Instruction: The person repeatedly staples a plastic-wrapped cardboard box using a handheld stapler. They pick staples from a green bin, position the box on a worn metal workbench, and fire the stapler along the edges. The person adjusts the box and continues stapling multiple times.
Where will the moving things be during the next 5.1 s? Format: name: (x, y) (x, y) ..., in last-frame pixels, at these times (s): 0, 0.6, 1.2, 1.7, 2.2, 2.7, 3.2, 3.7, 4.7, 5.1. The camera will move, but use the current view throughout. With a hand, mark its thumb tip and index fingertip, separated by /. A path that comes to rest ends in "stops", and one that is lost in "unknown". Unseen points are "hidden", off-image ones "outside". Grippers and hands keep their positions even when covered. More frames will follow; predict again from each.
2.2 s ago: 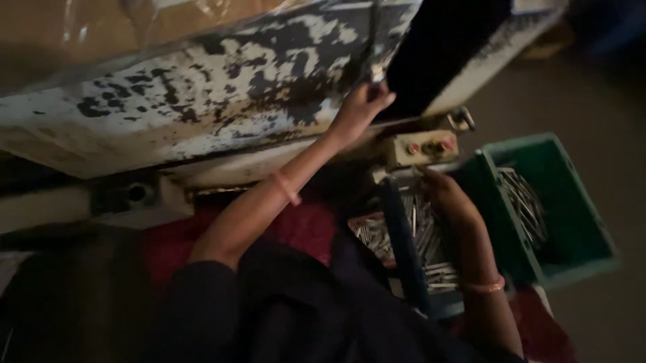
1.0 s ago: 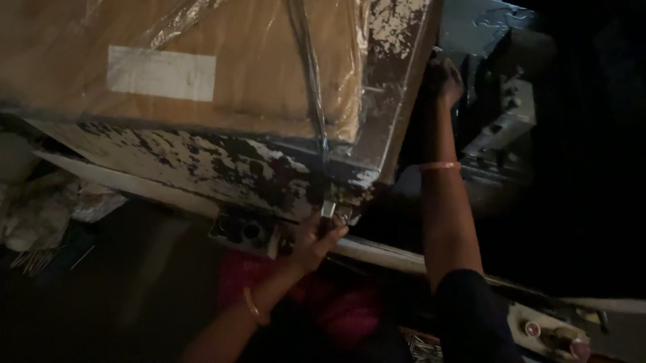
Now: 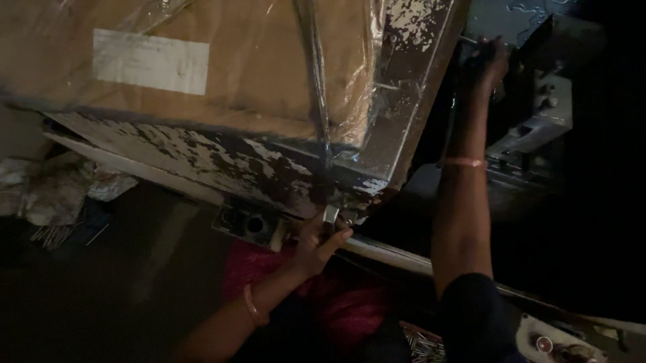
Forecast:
sliding machine door with plastic-wrapped cardboard cover: (172, 106) (189, 118) (189, 118) (189, 118) (189, 118) (234, 144) (336, 185) (396, 186) (451, 134) (451, 134)
left hand: (346, 233)/(343, 231) (266, 213)/(257, 201) (234, 219)/(234, 221) (234, 215)/(226, 217) (291, 239)/(289, 220) (352, 214)/(324, 184) (462, 283)/(432, 226) outside/(601, 288) (419, 94)/(408, 27) (413, 95)/(403, 34)
right hand: (504, 33)/(487, 37) (463, 38)/(450, 45) (474, 35)/(463, 46) (460, 31)/(451, 46) (457, 39)/(462, 47) (468, 168)/(476, 164) (549, 328)/(561, 310) (592, 350)/(602, 353) (591, 95)/outside (585, 87)/(645, 28)

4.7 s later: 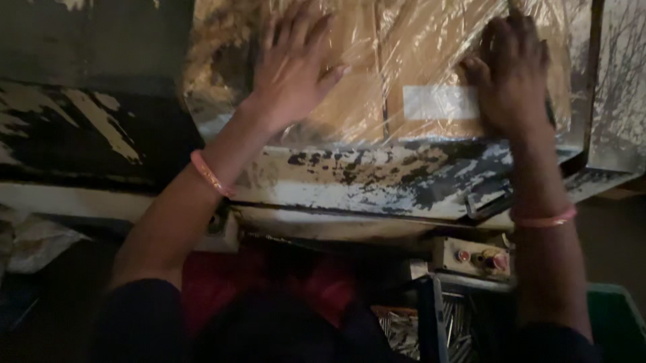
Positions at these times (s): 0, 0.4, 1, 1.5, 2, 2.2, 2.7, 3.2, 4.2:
left hand: (353, 69)/(334, 10) (345, 72)/(328, 17) stops
right hand: (471, 62)/(501, 20) (467, 56)/(491, 14) stops

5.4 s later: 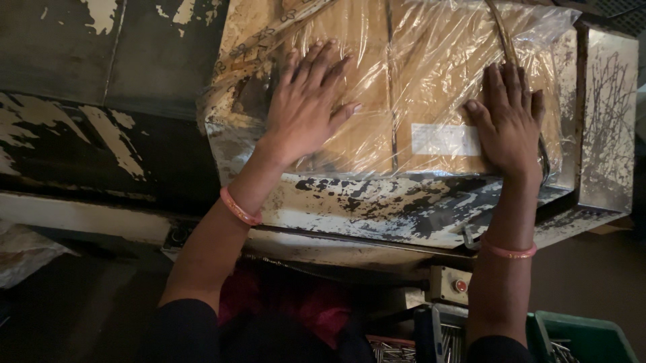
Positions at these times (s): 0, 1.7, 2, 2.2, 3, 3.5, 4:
sliding machine door with plastic-wrapped cardboard cover: (391, 138) (391, 138) (391, 138) (391, 138) (359, 175) (284, 125) (237, 112)
thin metal rod: hidden hidden hidden hidden (482, 322) (450, 228) (409, 114)
right hand: (473, 100)/(495, 63) (479, 217)/(485, 215) (465, 320)/(466, 322) (457, 337)/(461, 341) (492, 319)/(483, 312) (453, 227)/(443, 224) (414, 109)/(410, 105)

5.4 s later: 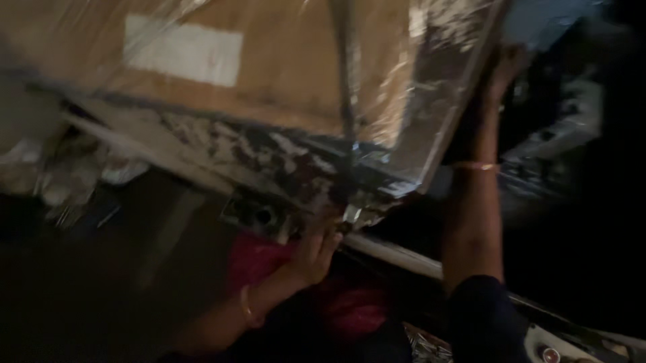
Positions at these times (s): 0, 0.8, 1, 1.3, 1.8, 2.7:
sliding machine door with plastic-wrapped cardboard cover: (207, 101) (207, 101) (207, 101) (207, 101) (207, 101) (311, 154)
left hand: (335, 229)/(342, 225) (240, 222)/(240, 221) (233, 208)/(241, 204) (240, 206)/(234, 212) (302, 238)/(302, 216) (402, 254)/(384, 202)
right hand: (497, 33)/(477, 33) (492, 38)/(473, 36) (500, 39)/(480, 36) (492, 34)/(475, 37) (478, 37)/(485, 53) (519, 312)/(539, 301)

